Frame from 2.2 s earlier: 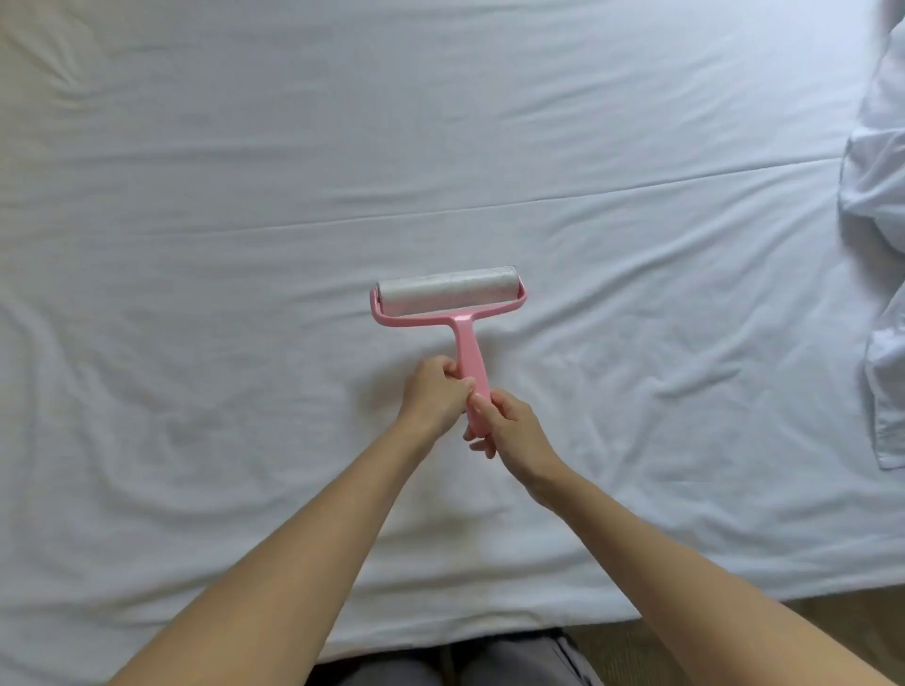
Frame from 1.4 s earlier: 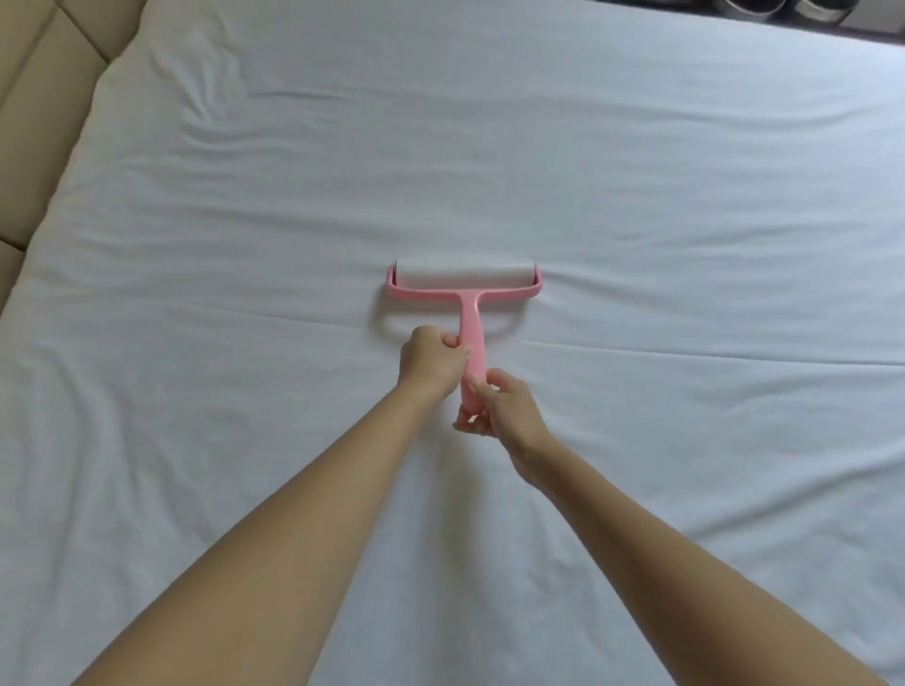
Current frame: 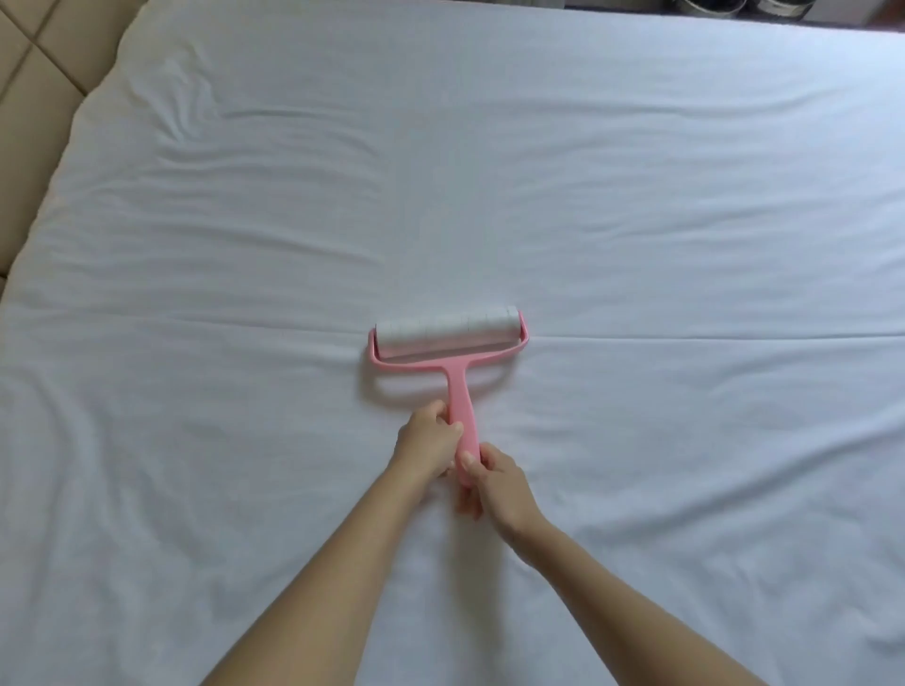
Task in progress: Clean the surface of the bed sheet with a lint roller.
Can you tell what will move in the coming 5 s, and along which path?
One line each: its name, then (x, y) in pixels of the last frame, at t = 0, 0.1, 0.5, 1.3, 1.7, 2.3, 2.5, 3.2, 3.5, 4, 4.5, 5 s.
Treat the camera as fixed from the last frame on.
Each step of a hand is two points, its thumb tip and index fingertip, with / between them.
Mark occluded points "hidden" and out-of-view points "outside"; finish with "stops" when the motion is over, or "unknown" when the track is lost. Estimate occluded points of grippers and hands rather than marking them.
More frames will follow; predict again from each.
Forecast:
pink lint roller: (454, 361) (461, 403) (488, 530) (274, 474) (271, 340) (254, 144) (246, 88) (260, 83) (283, 164) (322, 332) (358, 487) (271, 524)
left hand: (450, 426)/(461, 427) (456, 472)/(468, 470) (490, 611)/(501, 605) (274, 520)/(293, 518) (270, 383)/(289, 383) (256, 238)/(204, 205) (269, 192)/(207, 158) (245, 189)/(207, 153) (235, 224)/(236, 206) (320, 398)/(337, 402) (364, 556)/(379, 541) (291, 603)/(307, 571)
right hand: (463, 452)/(458, 478) (469, 497)/(466, 525) (503, 655)/(503, 682) (264, 570)/(261, 606) (275, 412)/(272, 444) (271, 212)/(264, 230) (268, 155)/(261, 170) (291, 161)/(284, 173) (313, 237)/(303, 257) (354, 416)/(344, 444) (386, 594)/(377, 633) (281, 655)/outside

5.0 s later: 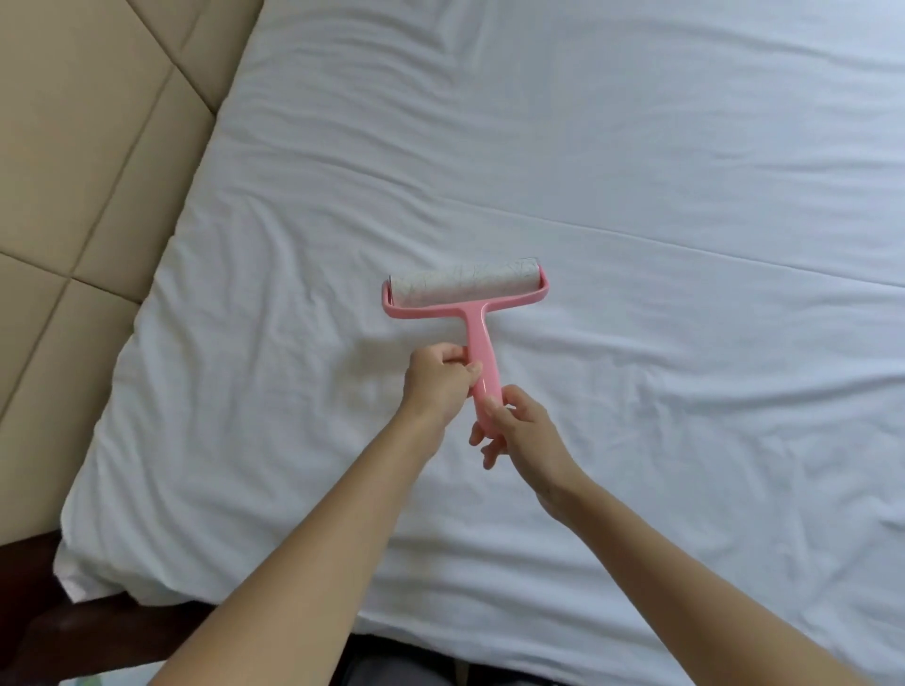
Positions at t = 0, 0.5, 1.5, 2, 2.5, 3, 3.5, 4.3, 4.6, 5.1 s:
pink lint roller: (471, 307) (364, 340) (401, 396) (393, 393) (238, 367) (373, 495) (437, 363) (498, 473) (513, 376) (532, 454)
left hand: (473, 367)/(477, 356) (372, 398)/(385, 393) (416, 462)/(422, 456) (403, 456)/(414, 446) (271, 424)/(284, 413) (413, 552)/(413, 530) (452, 435)/(463, 413) (514, 549)/(514, 532) (523, 448)/(529, 431) (525, 516)/(528, 511)
right hand: (479, 386)/(473, 411) (388, 423)/(379, 437) (421, 468)/(423, 498) (410, 472)/(417, 507) (281, 425)/(292, 454) (409, 579)/(415, 579) (456, 462)/(445, 452) (513, 576)/(508, 560) (519, 479)/(511, 455) (518, 554)/(520, 548)

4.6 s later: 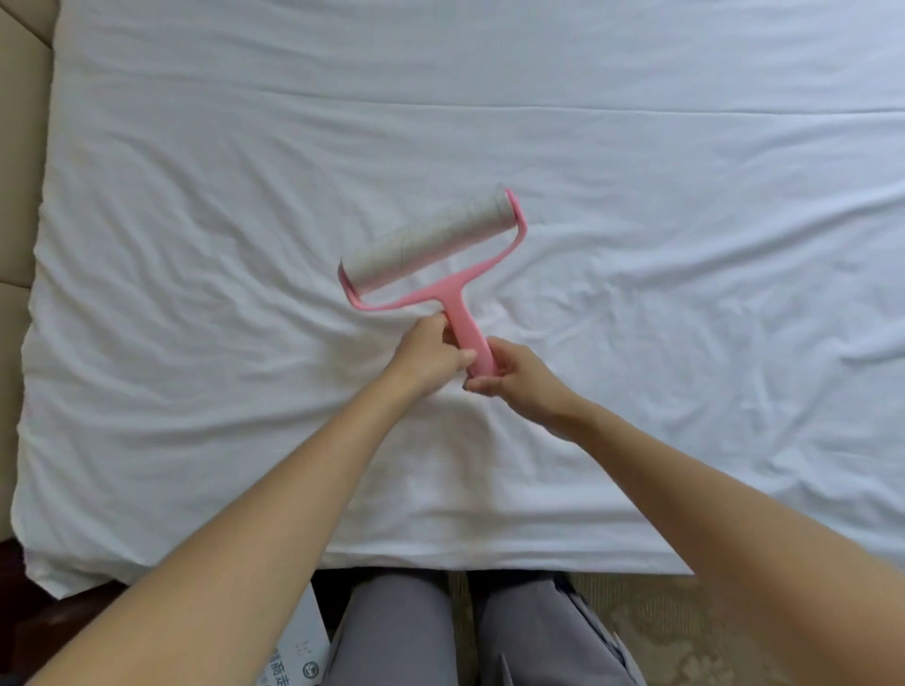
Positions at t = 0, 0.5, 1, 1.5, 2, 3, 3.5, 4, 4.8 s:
pink lint roller: (445, 283) (483, 362) (586, 291) (610, 391) (634, 302) (645, 551) (500, 342) (497, 406) (601, 479)
left hand: (468, 356)/(473, 338) (485, 424)/(490, 419) (578, 359)/(581, 347) (600, 457)/(600, 449) (580, 368)/(589, 374) (498, 555)/(507, 533) (422, 438)/(436, 426) (421, 475)/(437, 459) (487, 495)/(512, 471)
right hand: (470, 388)/(460, 366) (483, 461)/(481, 454) (563, 397)/(554, 368) (594, 475)/(591, 466) (615, 372)/(609, 374) (645, 651)/outside (512, 378)/(540, 423) (518, 456)/(523, 487) (628, 527)/(649, 588)

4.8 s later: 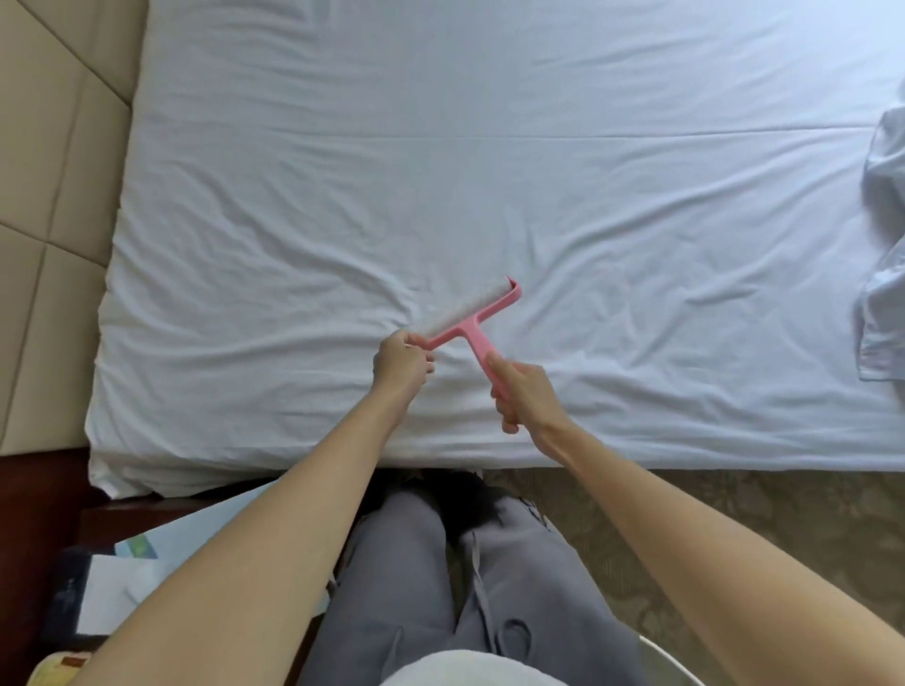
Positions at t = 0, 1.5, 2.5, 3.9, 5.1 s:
pink lint roller: (467, 324) (384, 164) (384, 195) outside (337, 8)
left hand: (410, 353)/(427, 341) (314, 268)/(325, 263) (340, 258)/(352, 257) outside (347, 49)/(358, 54)
right hand: (486, 355)/(495, 384) (386, 212)/(378, 223) (390, 251)/(382, 256) outside (350, 47)/(344, 64)

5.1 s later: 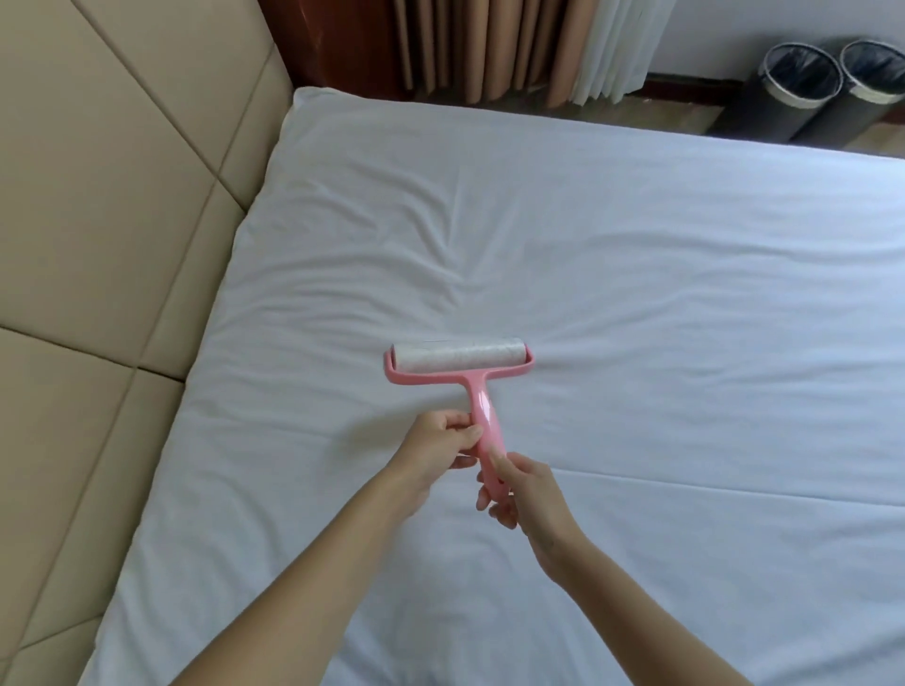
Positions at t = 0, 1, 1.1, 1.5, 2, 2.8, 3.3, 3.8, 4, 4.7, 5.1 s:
pink lint roller: (471, 376) (355, 277) (367, 301) (414, 432) (466, 574) outside (708, 485) (736, 383) (710, 429) outside outside
left hand: (477, 429)/(489, 427) (365, 321)/(373, 320) (375, 349)/(385, 345) (421, 496)/(425, 497) (480, 682)/outside outside (700, 540)/(692, 532) (705, 417)/(689, 404) (694, 485)/(690, 481) outside outside
right hand: (486, 446)/(477, 477) (378, 329)/(374, 351) (389, 361)/(384, 377) (428, 513)/(426, 537) outside outside (709, 572)/(702, 595) (722, 443)/(709, 463) (706, 506)/(698, 526) outside outside

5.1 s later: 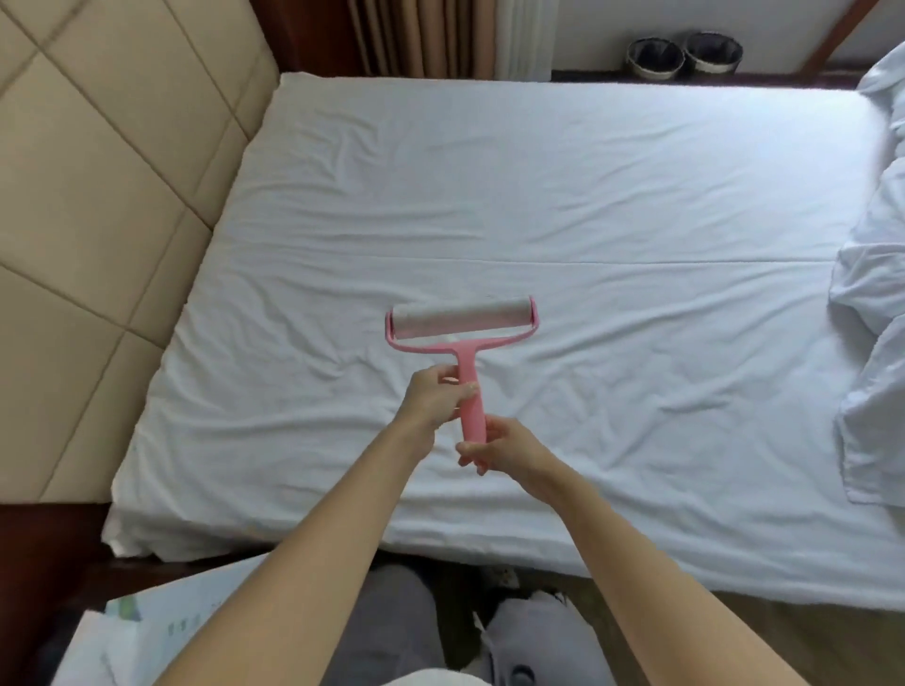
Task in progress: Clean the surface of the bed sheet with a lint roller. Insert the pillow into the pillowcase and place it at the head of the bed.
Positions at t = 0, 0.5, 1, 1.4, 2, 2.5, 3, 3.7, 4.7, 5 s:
pink lint roller: (464, 345) (279, 489) (162, 661) (231, 647) (180, 663) (257, 673) stops
left hand: (472, 391)/(471, 382) (308, 556)/(301, 531) outside outside/(232, 672) (158, 682)/(176, 669) (78, 553)/(116, 520) (858, 563)/(873, 558) (821, 477)/(817, 480) (621, 477)/(588, 454) (592, 516)/(594, 524)
right hand: (458, 447)/(454, 435) (325, 620)/(321, 606) outside outside (187, 651)/(199, 634) (233, 534)/(231, 507) outside outside (658, 448)/(629, 428) (653, 461)/(632, 464)

